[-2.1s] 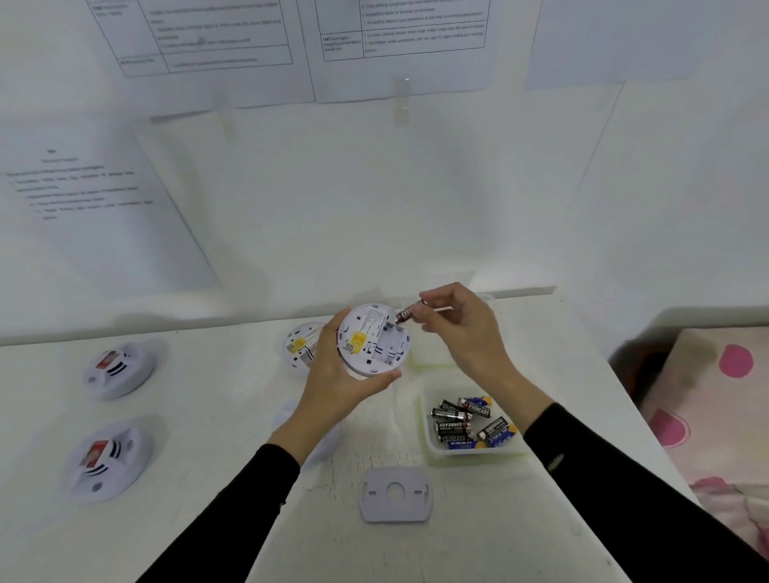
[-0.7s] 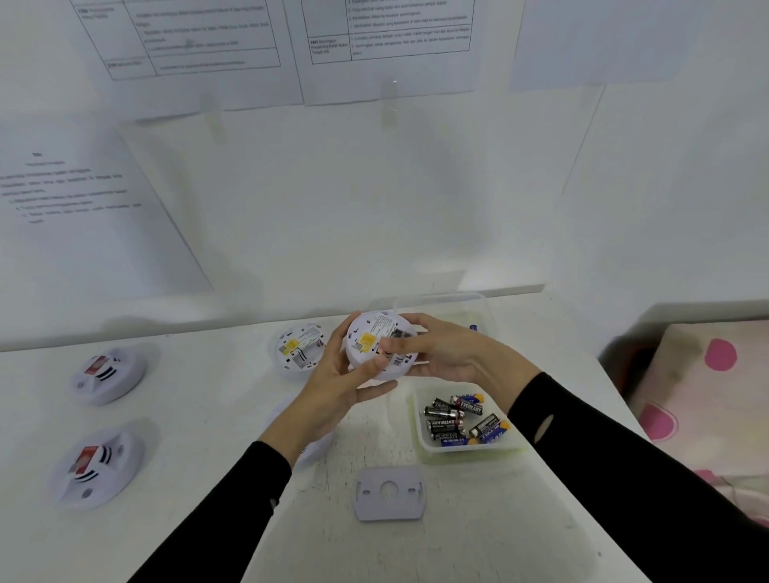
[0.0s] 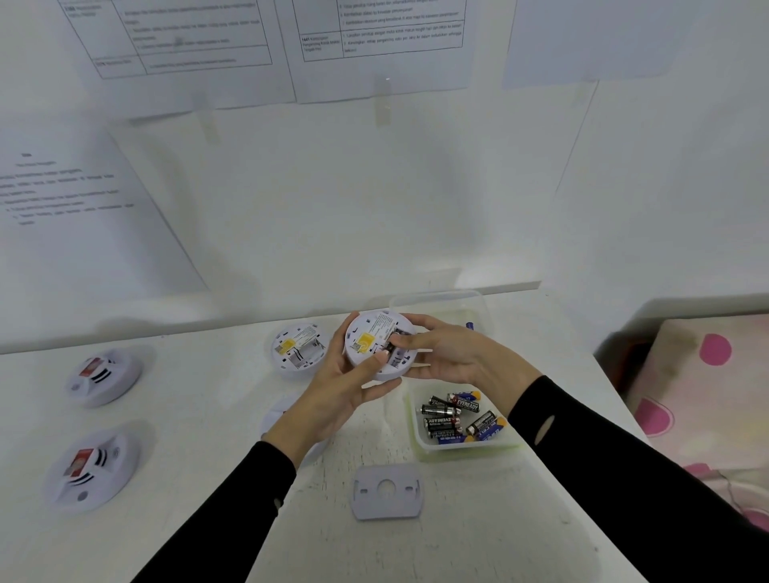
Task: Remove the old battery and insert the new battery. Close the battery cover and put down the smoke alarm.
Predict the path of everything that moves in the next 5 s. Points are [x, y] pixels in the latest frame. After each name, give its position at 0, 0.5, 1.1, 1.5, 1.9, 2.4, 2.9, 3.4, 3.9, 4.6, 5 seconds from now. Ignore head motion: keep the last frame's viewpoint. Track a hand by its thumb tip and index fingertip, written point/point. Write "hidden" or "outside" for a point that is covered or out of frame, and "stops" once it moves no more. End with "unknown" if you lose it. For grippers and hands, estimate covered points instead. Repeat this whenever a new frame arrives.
round white smoke alarm: [380, 344] [365, 343] [358, 336] [368, 338] [367, 339] [367, 335] [328, 341] [298, 389] [330, 415] [349, 404] [349, 397]
white plastic battery cover: [386, 492] [386, 492] [386, 492] [386, 492] [386, 492] [386, 492] [386, 492] [371, 498] [338, 405] [353, 393] [353, 388]
black AA battery: [392, 345] [376, 344] [368, 338] [377, 341] [376, 343] [376, 336] [339, 339] [312, 386] hidden hidden hidden
blue and yellow AA battery: hidden [456, 333] [425, 296] [387, 336] [386, 346] [386, 340] [349, 343] [321, 393] hidden hidden hidden
left hand: [386, 360]/[368, 315] [369, 362]/[356, 313] [340, 325]/[348, 308] [343, 326]/[355, 312] [349, 330]/[354, 310] [346, 325]/[350, 306] [310, 332]/[314, 317] [273, 373]/[292, 352] [308, 391]/[349, 376] [335, 399]/[338, 360] [328, 390]/[335, 359]
right hand: [389, 344]/[388, 321] [448, 302]/[441, 298] [426, 301]/[418, 285] [394, 337]/[396, 329] [385, 330]/[392, 323] [403, 348]/[391, 321] [379, 453]/[360, 442] [373, 525]/[358, 480] [326, 432]/[323, 382] [375, 377]/[374, 358] [375, 381]/[362, 370]

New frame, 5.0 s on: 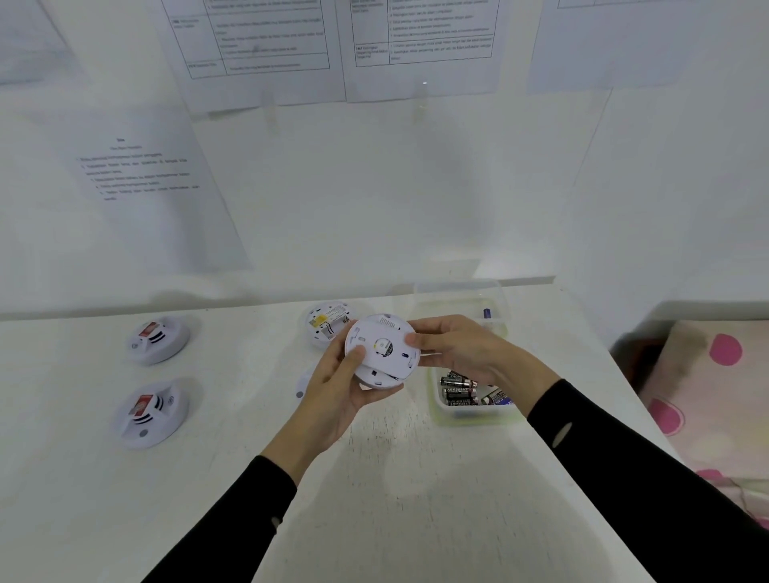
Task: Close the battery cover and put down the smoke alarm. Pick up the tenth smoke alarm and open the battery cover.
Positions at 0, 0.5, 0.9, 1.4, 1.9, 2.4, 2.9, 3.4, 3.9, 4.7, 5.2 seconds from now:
round white smoke alarm: [381, 352] [378, 361] [342, 331] [253, 326] [254, 334] stops
round white smoke alarm: [329, 322] [329, 322] [329, 322] [329, 322] [329, 322] [329, 322] [329, 322] [335, 310] [376, 319] [382, 315] [400, 308]
white plastic battery cover: [384, 335] [384, 335] [384, 335] [384, 335] [384, 335] [385, 335] [380, 340] [382, 370] [399, 443] stops
blue and yellow AA battery: [475, 330] [475, 330] [475, 330] [475, 330] [475, 330] [475, 330] [475, 330] [475, 330] [475, 330] [449, 285] [420, 317]
left hand: [363, 346]/[368, 323] [359, 341]/[367, 328] [305, 304]/[332, 320] [241, 329]/[248, 325] [265, 344]/[226, 338] [276, 350]/[216, 324] [294, 335]/[249, 295] [356, 328]/[319, 288] [397, 345]/[362, 292] [403, 347]/[362, 291] [429, 334]/[379, 292]
right hand: [404, 340]/[391, 333] [400, 377]/[404, 350] [371, 342]/[364, 326] [369, 334]/[352, 314] [376, 340]/[365, 326] [383, 337]/[382, 310] [379, 348]/[378, 323] [389, 382]/[384, 348] [415, 401]/[410, 393] [448, 273]/[442, 266] [425, 307]/[434, 306]

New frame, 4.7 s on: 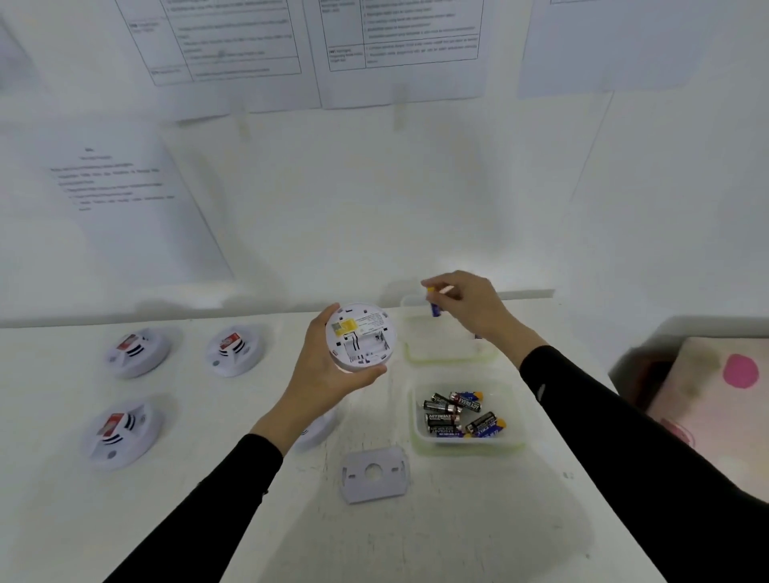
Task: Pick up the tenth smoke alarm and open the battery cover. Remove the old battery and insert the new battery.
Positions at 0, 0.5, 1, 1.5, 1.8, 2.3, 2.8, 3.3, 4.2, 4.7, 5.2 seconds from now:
round white smoke alarm: [359, 337] [378, 329] [385, 329] [382, 334] [382, 338] [377, 332] [398, 346] [405, 352] [414, 348] [407, 349] [360, 355]
blue and yellow AA battery: [434, 303] [397, 341] [395, 348] [391, 351] [392, 357] [386, 349] [400, 360] [404, 367] [412, 367] [406, 370] [363, 373]
blue and yellow AA battery: [478, 333] [478, 333] [478, 333] [478, 333] [465, 325] [438, 310] [414, 336] [404, 353] [413, 357] [409, 358] [362, 360]
left hand: [381, 371]/[340, 309] [409, 358]/[358, 310] [413, 367]/[363, 301] [408, 375]/[367, 306] [408, 382]/[366, 310] [403, 367]/[363, 299] [409, 380]/[392, 317] [411, 385]/[402, 325] [407, 347]/[415, 319] [398, 352]/[402, 321] [332, 346]/[358, 342]
right hand: [432, 291]/[426, 283] [401, 331]/[412, 330] [407, 333]/[424, 314] [462, 308]/[470, 315] [476, 320]/[470, 326] [434, 293]/[424, 287] [404, 321]/[411, 318] [389, 341]/[404, 336] [405, 316]/[396, 334] [426, 324]/[406, 333] [428, 341]/[414, 351]

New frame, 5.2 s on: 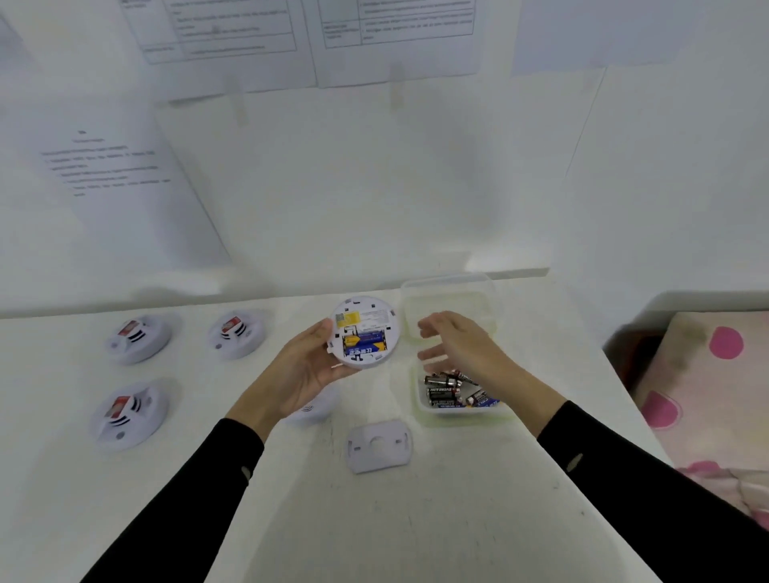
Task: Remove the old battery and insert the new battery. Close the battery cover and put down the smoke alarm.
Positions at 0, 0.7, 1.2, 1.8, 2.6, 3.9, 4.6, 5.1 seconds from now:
round white smoke alarm: [363, 331] [322, 356] [356, 368] [361, 363] [373, 354] [371, 348] [375, 352] [378, 348]
white plastic battery cover: [379, 446] [364, 441] [379, 359] [379, 352] [380, 349] [373, 346] [376, 352] [380, 347]
blue and yellow AA battery: [365, 349] [328, 377] [361, 390] [364, 385] hidden hidden hidden hidden
blue and yellow AA battery: [364, 338] [326, 365] [357, 381] [360, 375] hidden hidden hidden hidden
left hand: [335, 322]/[359, 320] [289, 354]/[312, 338] [326, 357]/[343, 326] [323, 345]/[345, 324] [348, 343]/[357, 322] [344, 330]/[354, 316] [354, 327]/[368, 320] [356, 332]/[374, 320]
right hand: [429, 316]/[414, 327] [365, 466]/[356, 432] [375, 381]/[372, 331] [372, 374]/[374, 325] [364, 367]/[373, 341] [388, 350]/[378, 321] [386, 334]/[382, 339] [389, 333]/[382, 329]

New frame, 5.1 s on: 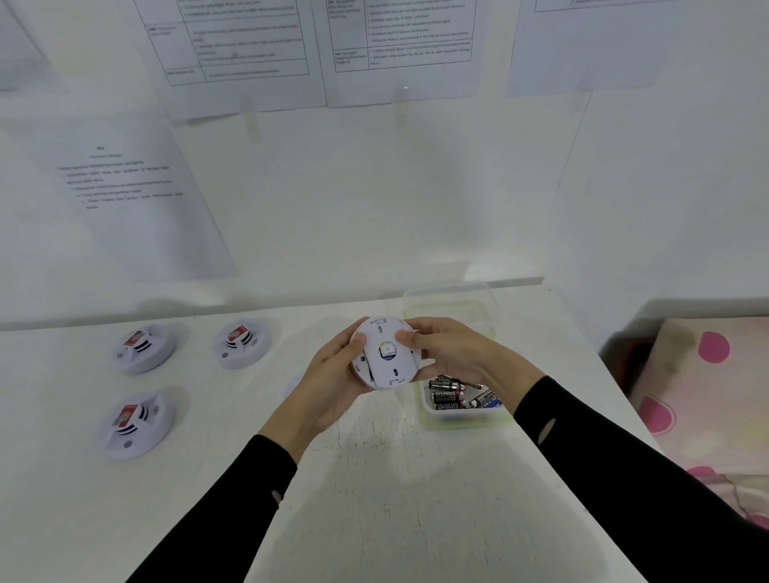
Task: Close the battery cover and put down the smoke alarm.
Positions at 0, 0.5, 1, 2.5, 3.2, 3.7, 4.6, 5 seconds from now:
round white smoke alarm: [386, 352] [385, 349] [380, 345] [378, 337] [378, 336] [378, 331] [386, 332] [384, 334]
white plastic battery cover: [388, 351] [387, 348] [381, 345] [379, 336] [379, 335] [380, 330] [387, 332] [388, 333]
left hand: [365, 336]/[382, 325] [362, 331]/[377, 323] [357, 324]/[374, 320] [354, 318]/[371, 311] [360, 307]/[373, 311] [359, 312]/[380, 314] [369, 312]/[382, 308] [387, 343]/[382, 315]
right hand: [396, 337]/[389, 334] [401, 333]/[391, 332] [391, 356]/[383, 326] [400, 354]/[392, 327] [394, 356]/[399, 335] [403, 341]/[394, 331] [394, 346]/[398, 324] [396, 347]/[401, 329]

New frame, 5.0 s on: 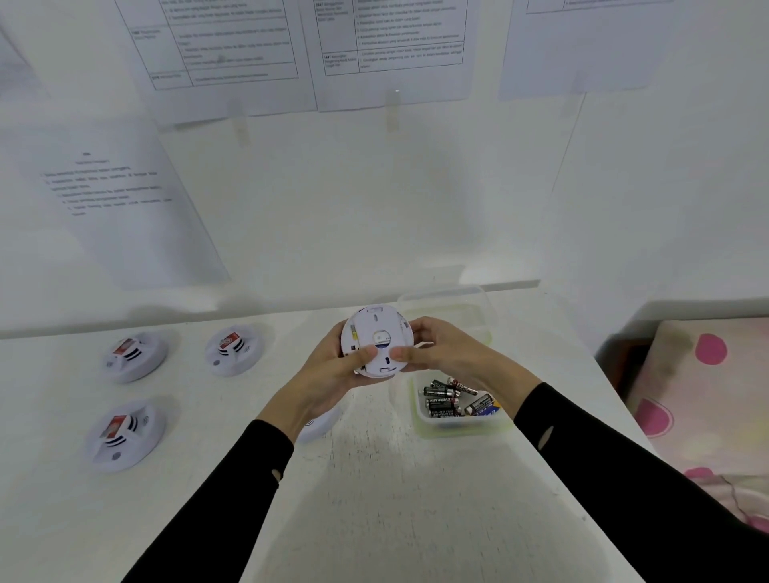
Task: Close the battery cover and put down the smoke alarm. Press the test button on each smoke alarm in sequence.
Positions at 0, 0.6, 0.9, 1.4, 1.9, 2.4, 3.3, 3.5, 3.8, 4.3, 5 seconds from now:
round white smoke alarm: [377, 341] [374, 337] [368, 332] [316, 332] [325, 337] stops
left hand: [380, 350]/[375, 322] [369, 338]/[363, 316] [343, 310]/[363, 333] [300, 325]/[317, 329] [298, 345]/[302, 347] [276, 371]/[290, 361] [283, 433]/[281, 402] [287, 432]/[279, 402] [288, 426]/[281, 392] [272, 428]/[278, 397] [270, 414]/[277, 403]
right hand: [390, 354]/[395, 336] [384, 356]/[398, 335] [392, 346]/[395, 329] [340, 333]/[345, 319] [345, 337]/[333, 329] [332, 353]/[339, 339] [308, 454]/[322, 386] [314, 449]/[321, 382] [316, 439]/[322, 384] [305, 448]/[323, 385] [303, 453]/[318, 388]

